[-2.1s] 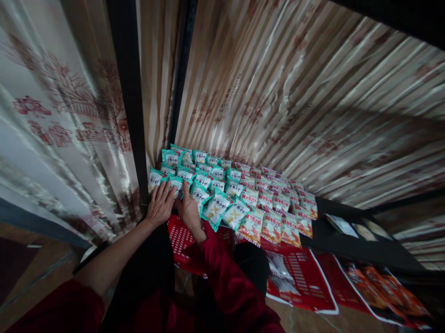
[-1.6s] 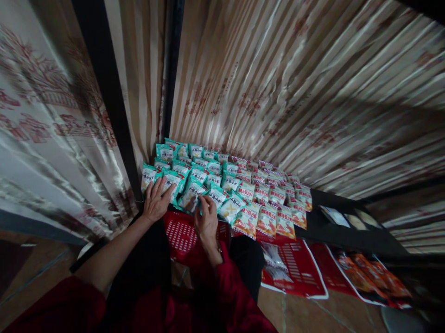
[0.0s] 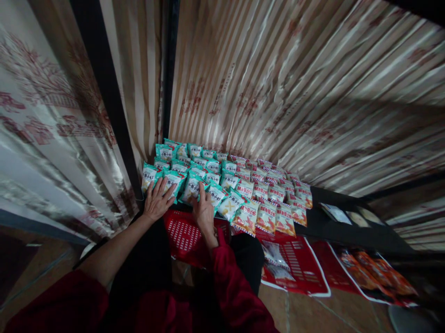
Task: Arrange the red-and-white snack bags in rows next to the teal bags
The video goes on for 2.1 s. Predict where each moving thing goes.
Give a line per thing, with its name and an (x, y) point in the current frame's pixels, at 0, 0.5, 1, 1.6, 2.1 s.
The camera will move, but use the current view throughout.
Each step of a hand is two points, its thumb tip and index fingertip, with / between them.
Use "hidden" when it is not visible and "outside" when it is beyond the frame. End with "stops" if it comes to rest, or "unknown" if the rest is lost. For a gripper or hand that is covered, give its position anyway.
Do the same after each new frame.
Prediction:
left hand: (172, 198)/(176, 185) (174, 199)/(175, 185) (168, 198)/(168, 185) (178, 210)/(185, 201) (178, 211)/(185, 204)
right hand: (196, 198)/(201, 183) (192, 200)/(198, 183) (194, 200)/(200, 183) (195, 183)/(193, 174) (180, 167)/(182, 162)

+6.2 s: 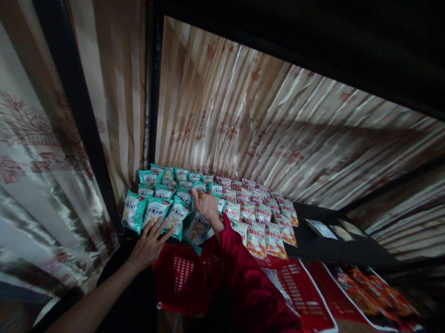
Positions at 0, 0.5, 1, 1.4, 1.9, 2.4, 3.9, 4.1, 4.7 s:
left hand: (166, 242)/(175, 229) (166, 243)/(174, 229) (165, 242)/(174, 230) (165, 242)/(174, 229) (163, 244)/(173, 231) (162, 249)/(172, 239) (166, 251)/(177, 239) (167, 249)/(178, 239) (188, 245)/(198, 241)
right hand: (194, 191)/(194, 198) (184, 197)/(182, 199) (184, 195)/(182, 199) (187, 199)/(189, 193) (180, 236)/(178, 225) (179, 235)/(177, 225) (198, 239)/(202, 226) (199, 241)/(203, 226) (207, 244)/(204, 229)

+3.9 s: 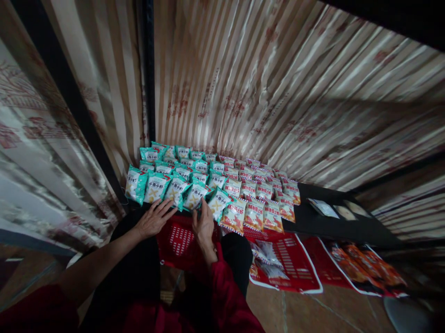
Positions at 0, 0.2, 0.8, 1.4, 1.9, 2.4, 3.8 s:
left hand: (167, 219)/(178, 209) (168, 218)/(179, 210) (187, 215)/(197, 213) (186, 215)/(198, 212) (187, 214)/(198, 211) stops
right hand: (197, 210)/(202, 199) (198, 212)/(202, 199) (206, 214)/(203, 202) (209, 176)/(207, 174) (201, 175)/(206, 168) (203, 174)/(204, 173) (200, 165)/(200, 165)

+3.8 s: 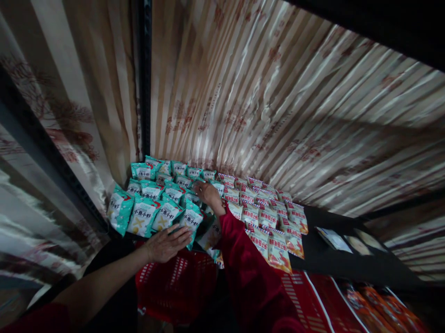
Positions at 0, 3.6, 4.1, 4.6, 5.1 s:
left hand: (180, 249)/(191, 241) (133, 196)/(129, 180) (136, 195)/(133, 181) stops
right hand: (195, 187)/(196, 185) (141, 179)/(141, 181) (141, 175)/(142, 179) (152, 167)/(157, 165) unknown

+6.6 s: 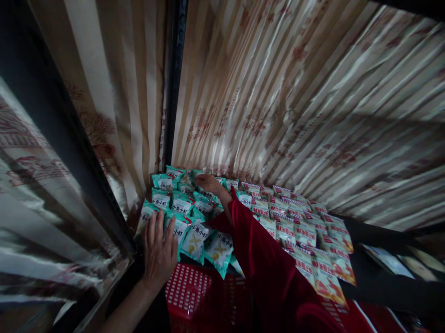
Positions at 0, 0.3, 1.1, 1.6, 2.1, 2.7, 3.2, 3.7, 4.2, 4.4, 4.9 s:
left hand: (174, 236)/(175, 217) (180, 258)/(187, 241) (178, 255)/(183, 237) (181, 255)/(183, 237) unknown
right hand: (198, 182)/(195, 184) (191, 184)/(191, 190) (198, 184)/(197, 186) (193, 187)/(191, 188) (190, 180)/(189, 183) (202, 176)/(202, 183) (213, 204)/(209, 201) (209, 203)/(205, 201) (218, 194)/(214, 197) (218, 193)/(214, 196) (215, 191)/(210, 190)

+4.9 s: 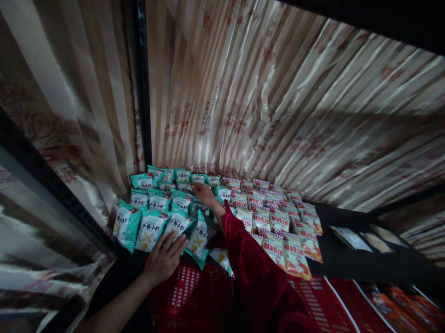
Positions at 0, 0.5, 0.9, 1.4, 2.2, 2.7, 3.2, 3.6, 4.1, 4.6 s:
left hand: (180, 253)/(188, 243) (180, 253)/(189, 242) (180, 254)/(188, 242) (180, 254)/(188, 242) (181, 254)/(190, 243) (180, 254)/(189, 242) (180, 255)/(189, 242) (183, 262)/(195, 248) (196, 278)/(210, 263) (188, 278)/(200, 259)
right hand: (193, 187)/(190, 186) (197, 181)/(195, 179) (188, 175)/(187, 174) (200, 177)/(198, 179) (210, 187)/(207, 185) unknown

